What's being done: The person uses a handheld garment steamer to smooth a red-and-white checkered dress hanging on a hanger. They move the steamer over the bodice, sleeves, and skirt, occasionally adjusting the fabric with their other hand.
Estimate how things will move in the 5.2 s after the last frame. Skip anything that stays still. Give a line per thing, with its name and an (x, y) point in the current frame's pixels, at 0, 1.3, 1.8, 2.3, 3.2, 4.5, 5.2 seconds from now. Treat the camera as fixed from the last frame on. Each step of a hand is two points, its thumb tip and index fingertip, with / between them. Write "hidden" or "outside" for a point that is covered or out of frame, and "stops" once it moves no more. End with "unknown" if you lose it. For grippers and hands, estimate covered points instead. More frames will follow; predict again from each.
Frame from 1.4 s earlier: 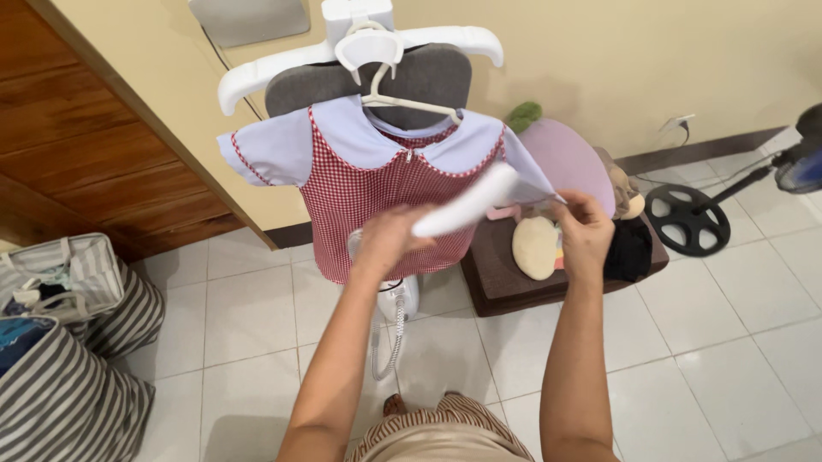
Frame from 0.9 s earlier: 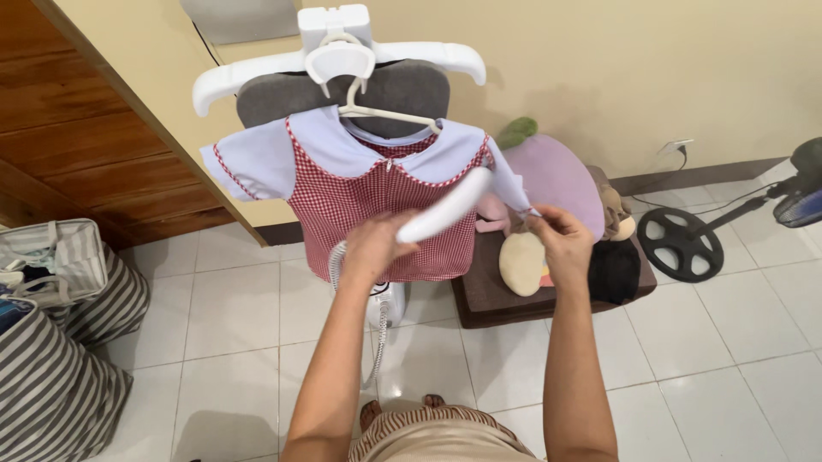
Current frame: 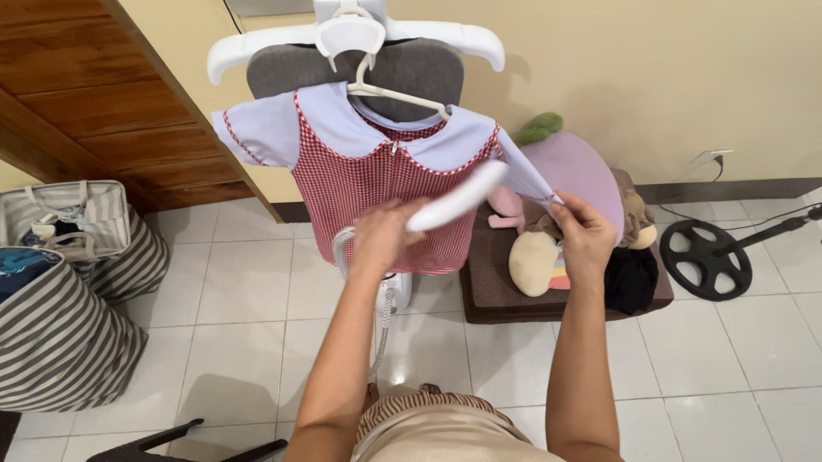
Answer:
white handheld garment steamer head: (460, 200) (454, 199) (427, 236) (351, 188) (336, 218) (318, 221) (367, 213)
red-and-white checkered dress on a hanger: (383, 187) (381, 184) (381, 184) (397, 180) (402, 182) (417, 192) (416, 197)
left hand: (425, 240)/(433, 202) (443, 252)/(429, 222) (373, 239)/(357, 222) (249, 169)/(250, 169) (288, 208)/(287, 193) (329, 337)/(323, 335) (287, 330)/(297, 316)
right hand: (554, 205)/(555, 193) (523, 230)/(519, 217) (430, 280)/(435, 264) (380, 235)/(385, 198) (328, 269)/(357, 241) (311, 278)/(332, 253) (358, 262)/(379, 240)

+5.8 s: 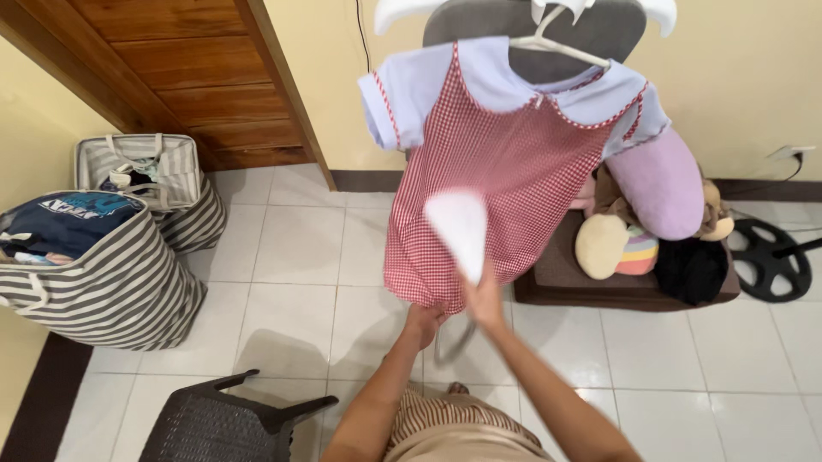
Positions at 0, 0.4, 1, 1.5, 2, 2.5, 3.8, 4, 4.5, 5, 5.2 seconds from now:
white handheld garment steamer head: (460, 231) (470, 214) (480, 157) (483, 253) (510, 278) (554, 177) (540, 165) (491, 231) (488, 276) (540, 278) (476, 286)
red-and-white checkered dress on a hanger: (495, 173) (494, 162) (504, 158) (504, 162) (471, 169) (471, 188) (468, 181) (462, 169) (461, 178) (486, 177) (479, 164)
left hand: (445, 303)/(441, 288) (442, 308)/(441, 297) (443, 317)/(443, 309) (388, 284)/(397, 276) (459, 295)/(458, 281) (486, 340)/(485, 312) (484, 343)/(485, 327) (477, 322)/(477, 307) (452, 296)/(461, 291) (375, 266)/(379, 256) (381, 287)/(380, 276)
right hand: (458, 269)/(469, 256) (466, 258)/(487, 234) (466, 211)/(495, 186) (485, 299)/(497, 281) (504, 321)/(517, 311) (536, 229)/(558, 211) (522, 214)/(548, 195) (492, 267)/(507, 250) (489, 319)/(498, 296) (526, 318)/(540, 296) (476, 331)/(489, 306)

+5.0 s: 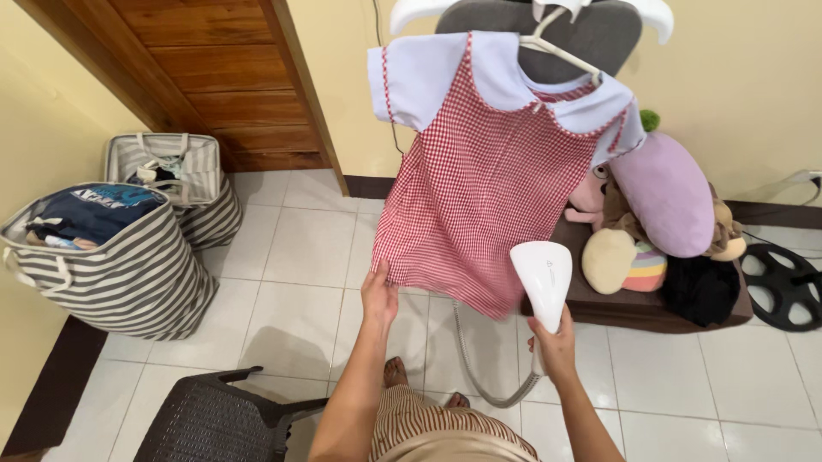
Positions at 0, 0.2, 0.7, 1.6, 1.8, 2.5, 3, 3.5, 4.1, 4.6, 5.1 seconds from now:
white handheld garment steamer head: (543, 281) (479, 285) (462, 164) (460, 195) (428, 271) (449, 215) (517, 280) (502, 305) (547, 185) (548, 191) (486, 234)
red-and-white checkered dress on a hanger: (495, 180) (489, 167) (535, 172) (485, 160) (490, 164) (496, 167) (479, 167) (484, 168) (467, 174) (471, 183) (480, 175)
left hand: (382, 261)/(387, 252) (387, 282)/(387, 272) (408, 307)/(408, 298) (410, 288)/(411, 279) (417, 294)/(418, 283) (417, 308)/(419, 300) (347, 283)/(372, 272) (477, 310)/(477, 290) (494, 348)/(495, 333) (491, 346)/(490, 333) (475, 333)/(475, 313)
right hand: (527, 319)/(543, 300) (476, 329)/(491, 306) (441, 217)/(466, 190) (446, 233)/(471, 210) (428, 304)/(444, 276) (438, 252)/(464, 225) (503, 319)/(519, 301) (499, 346)/(513, 325) (532, 229)/(563, 204) (528, 235)/(558, 211) (479, 267)/(502, 238)

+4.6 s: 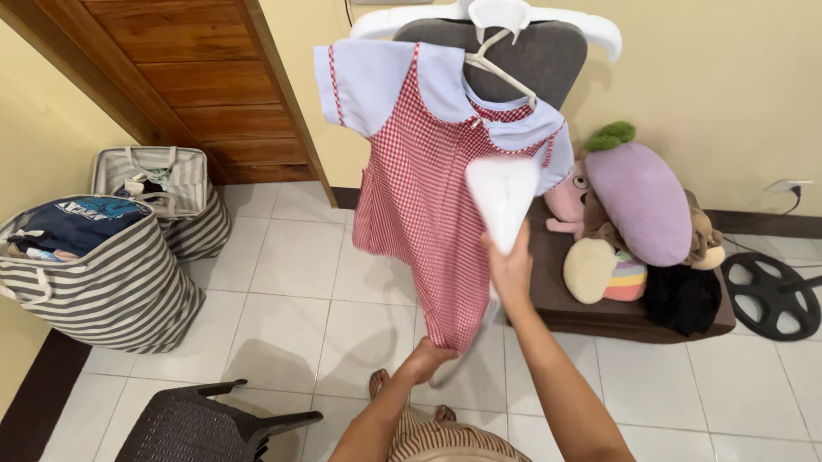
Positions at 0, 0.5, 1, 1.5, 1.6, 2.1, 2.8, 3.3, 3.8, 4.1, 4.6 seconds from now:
white handheld garment steamer head: (502, 199) (445, 241) (516, 208) (451, 309) (456, 278) (443, 288) (455, 250) (503, 245) (446, 240) (455, 200) (404, 270)
red-and-white checkered dress on a hanger: (439, 193) (448, 184) (457, 179) (457, 173) (450, 175) (430, 191) (419, 185) (451, 188) (471, 159) (498, 169) (491, 182)
left hand: (457, 354)/(458, 340) (442, 340)/(443, 320) (363, 279)/(373, 271) (416, 297)/(424, 288) (423, 303)/(430, 293) (423, 303)/(441, 307) (449, 319)/(450, 319) (404, 294)/(389, 290) (395, 184)/(381, 172) (402, 214)/(394, 216) (408, 287)/(412, 279)
right hand: (483, 242)/(514, 219) (437, 273)/(460, 245) (505, 251)/(515, 239) (453, 344)/(468, 323) (458, 314)/(470, 295) (443, 311)/(461, 293) (451, 282)/(472, 263) (485, 284)/(514, 264) (441, 280)/(466, 270) (439, 246)/(469, 232) (408, 304)/(429, 285)

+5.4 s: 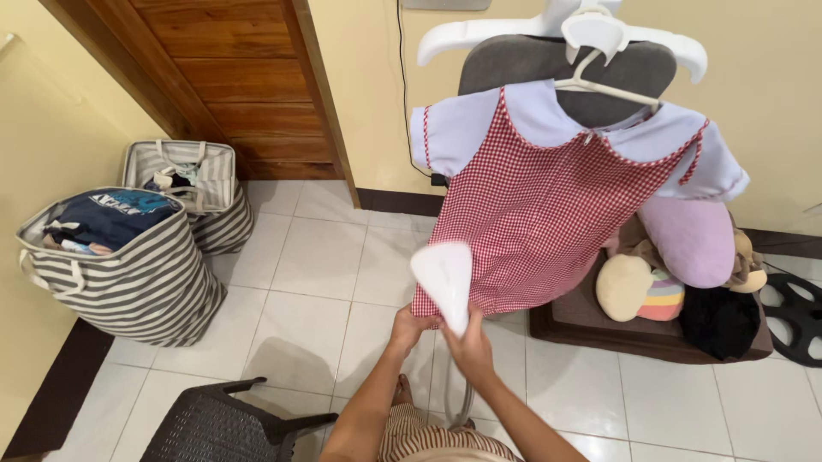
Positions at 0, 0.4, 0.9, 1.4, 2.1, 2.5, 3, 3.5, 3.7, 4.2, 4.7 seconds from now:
white handheld garment steamer head: (444, 282) (449, 257) (513, 200) (509, 269) (528, 234) (555, 222) (582, 253) (537, 211) (541, 201) (561, 190) (511, 174)
red-and-white checkered dress on a hanger: (546, 199) (550, 202) (553, 197) (507, 184) (512, 197) (495, 201) (501, 188) (510, 167) (516, 166) (536, 175) (548, 169)
left hand: (438, 315)/(434, 304) (439, 321)/(432, 310) (435, 335)/(434, 319) (425, 277)/(430, 272) (466, 343)/(470, 333) (469, 333)/(475, 322) (434, 326)/(418, 302) (468, 77)/(457, 54) (465, 83)/(457, 81) (451, 111)/(447, 109) (420, 143)/(419, 132)
right hand: (444, 319)/(465, 299) (447, 298)/(471, 280) (494, 251)/(527, 235) (498, 315)/(524, 299) (515, 279)/(543, 264) (535, 261)/(563, 251) (553, 285)/(580, 283) (522, 259)/(553, 246) (526, 250)/(557, 237) (538, 239)/(571, 227) (491, 220)/(527, 207)

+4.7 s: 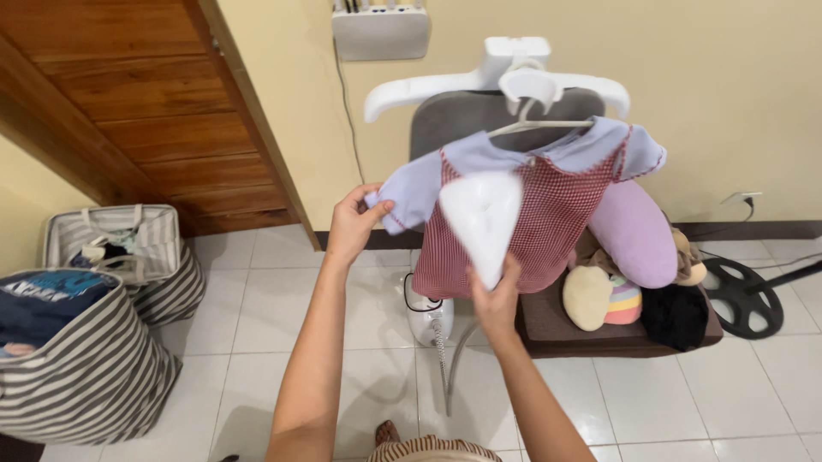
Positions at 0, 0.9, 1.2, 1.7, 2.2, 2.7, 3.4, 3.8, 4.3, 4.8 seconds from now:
white handheld garment steamer head: (483, 221) (458, 211) (451, 223) (555, 260) (583, 219) (582, 197) (635, 220) (633, 219) (654, 215) (593, 231)
red-and-white checkered dress on a hanger: (516, 209) (508, 205) (510, 208) (494, 215) (494, 215) (496, 214) (520, 218) (529, 219) (535, 217) (522, 215)
left hand: (390, 203)/(388, 191) (369, 203)/(370, 203) (366, 202)/(368, 204) (504, 291)/(474, 255) (581, 267)/(564, 241) (571, 241)/(551, 211) (611, 252)/(594, 222) (618, 251)/(600, 219) (630, 246)/(612, 216) (584, 267)/(562, 248)
right hand: (471, 269)/(503, 251) (504, 235)/(482, 204) (498, 249)/(484, 222) (539, 312)/(564, 284) (629, 256)/(665, 228) (664, 202)/(661, 191) (693, 222)/(693, 214) (695, 230)/(699, 223) (692, 232)/(696, 227) (664, 244)/(668, 237)

